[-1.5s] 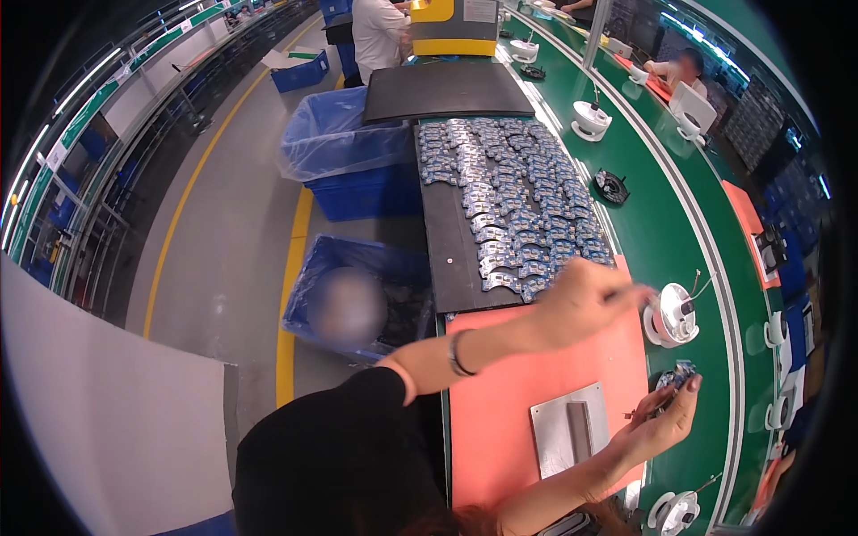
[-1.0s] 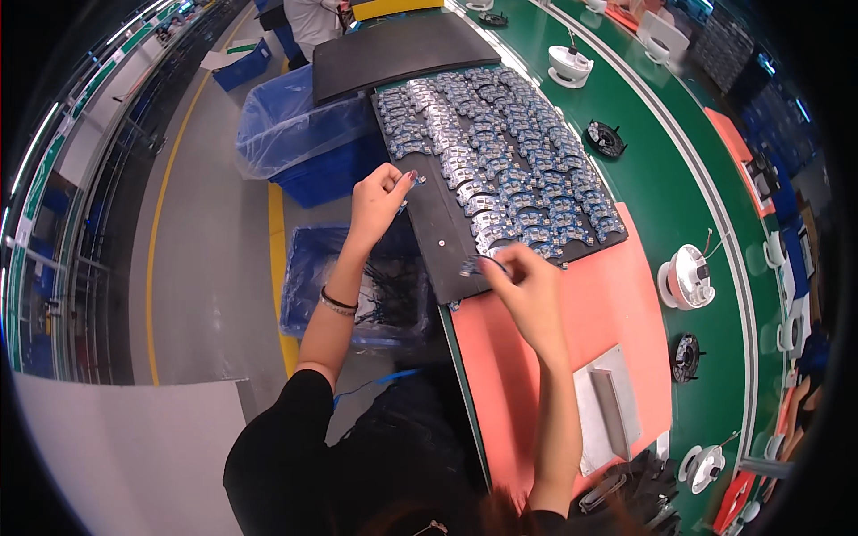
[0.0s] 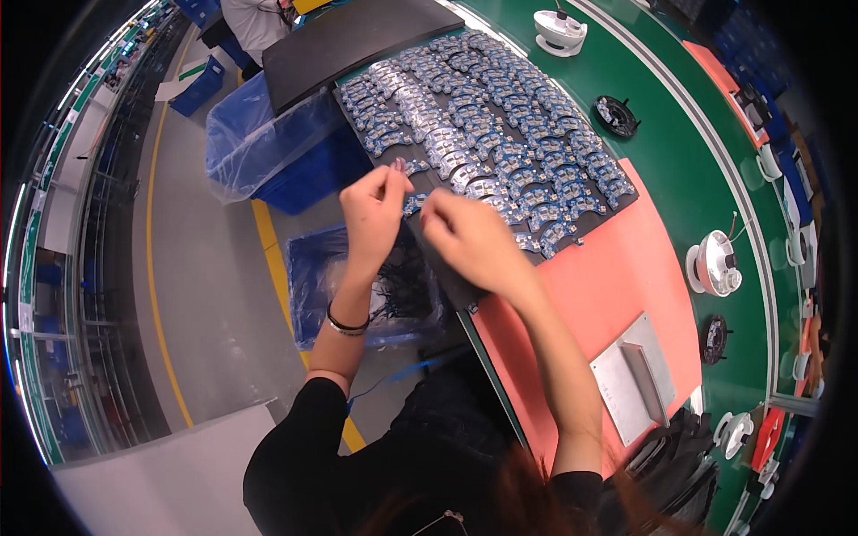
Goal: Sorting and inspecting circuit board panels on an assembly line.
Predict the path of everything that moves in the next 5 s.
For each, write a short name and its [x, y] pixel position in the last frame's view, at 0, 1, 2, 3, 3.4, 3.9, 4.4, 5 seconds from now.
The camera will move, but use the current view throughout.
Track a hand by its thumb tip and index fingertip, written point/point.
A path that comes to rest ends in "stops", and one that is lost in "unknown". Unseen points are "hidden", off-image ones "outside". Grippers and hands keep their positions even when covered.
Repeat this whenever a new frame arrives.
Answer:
small curved blue circuit board: [416, 204] [433, 211] [434, 197] [425, 165] hidden hidden hidden hidden
small curved blue circuit board: hidden hidden [458, 237] [426, 177] [424, 169] hidden hidden hidden
left hand: [399, 168]/[403, 188] [426, 174]/[418, 192] [458, 243]/[452, 234] [421, 182]/[417, 176] [422, 175]/[418, 170] [406, 155]/[403, 148] [532, 150]/[539, 130] [677, 219]/[685, 197]
right hand: [429, 218]/[430, 216] [450, 217]/[443, 194] [611, 310]/[619, 294] [652, 328]/[657, 318] [657, 337]/[664, 327] [681, 408]/[690, 404] [706, 515]/[707, 512] outside

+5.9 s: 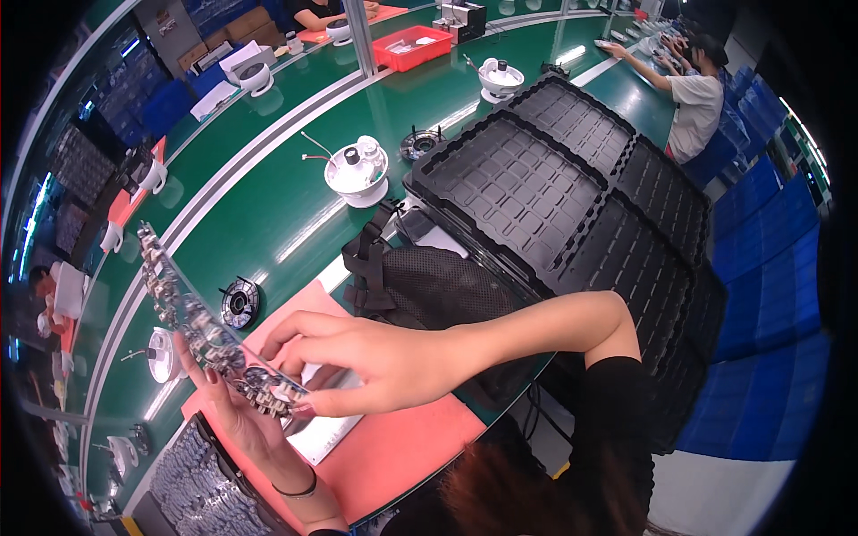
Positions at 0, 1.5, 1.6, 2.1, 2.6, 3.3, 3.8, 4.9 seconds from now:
blue circuit board panel: [204, 335] [184, 330] [189, 331] [160, 342] [129, 365] [149, 338] [150, 340] [128, 358]
large black plastic tray: [603, 194] [596, 193] [601, 190] [726, 206] [746, 361] [679, 355] [675, 342] [674, 350]
left hand: [211, 371]/[181, 332] [186, 375]/[145, 346] [186, 371]/[146, 341] [157, 379]/[134, 358] [136, 413]/[113, 385] [161, 383]/[126, 352] [163, 385]/[130, 354] [150, 396]/[111, 370]
right hand: [308, 412]/[296, 385] [611, 188]/[596, 180] [619, 185]/[604, 177] [784, 213]/[778, 185] [778, 360]/[778, 346] [692, 336]/[690, 322] [676, 314]/[679, 303] [672, 303]/[674, 287]

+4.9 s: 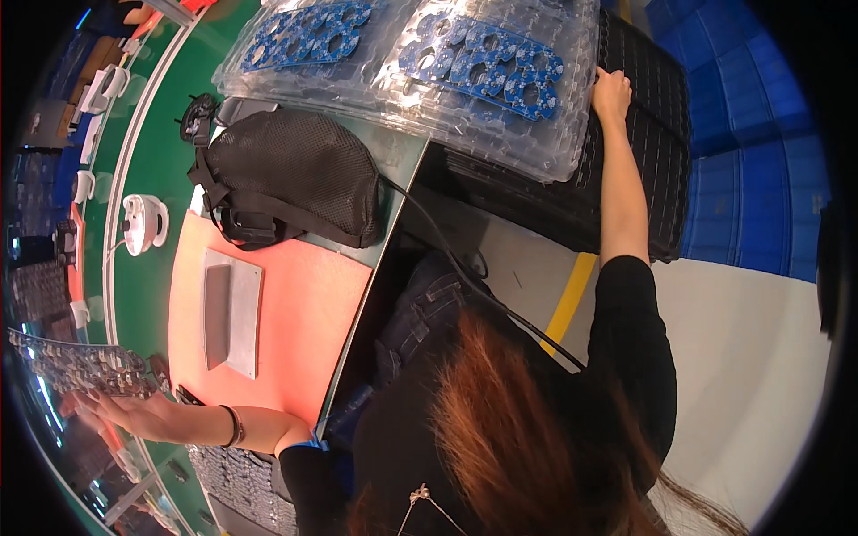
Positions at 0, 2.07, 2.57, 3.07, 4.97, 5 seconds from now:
blue circuit board panel: [83, 368] hidden hidden [109, 412] stops
large black plastic tray: [623, 134] [611, 161] stops
right hand: [599, 82]/[594, 64] [521, 191]/[513, 159] [531, 165]/[522, 147] [436, 158]/[435, 124] [425, 139]/[428, 116] [425, 137]/[427, 115]

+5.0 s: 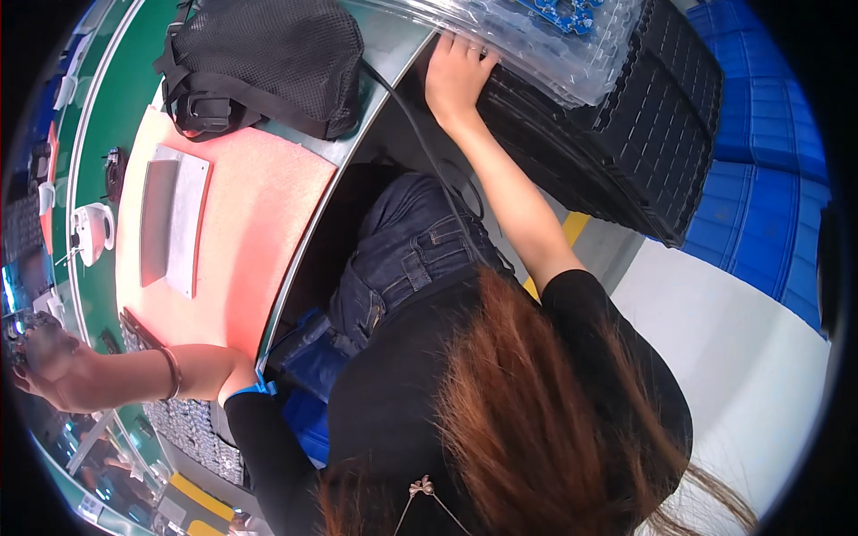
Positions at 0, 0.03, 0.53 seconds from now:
right hand: [442, 45]/[452, 21] [443, 43]/[451, 19] [431, 46]/[434, 30]

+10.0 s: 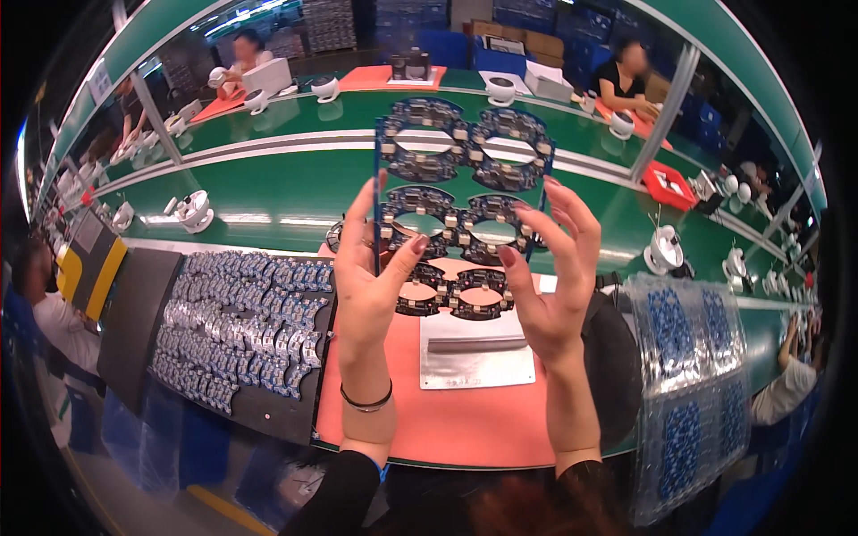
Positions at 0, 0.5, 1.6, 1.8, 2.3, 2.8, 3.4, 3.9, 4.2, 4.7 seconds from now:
blue circuit board panel: [460, 208] [332, 245] [314, 506] stops
left hand: [422, 236]/[376, 175] [296, 316]/[215, 263] [308, 520]/[295, 512] stops
right hand: [502, 252]/[521, 210] [362, 293]/[349, 275] [289, 476]/[285, 474] [296, 474]/[292, 474] [292, 476]/[287, 476] [295, 477]/[294, 477] [298, 489]/[293, 488] [297, 488]/[294, 485] stops

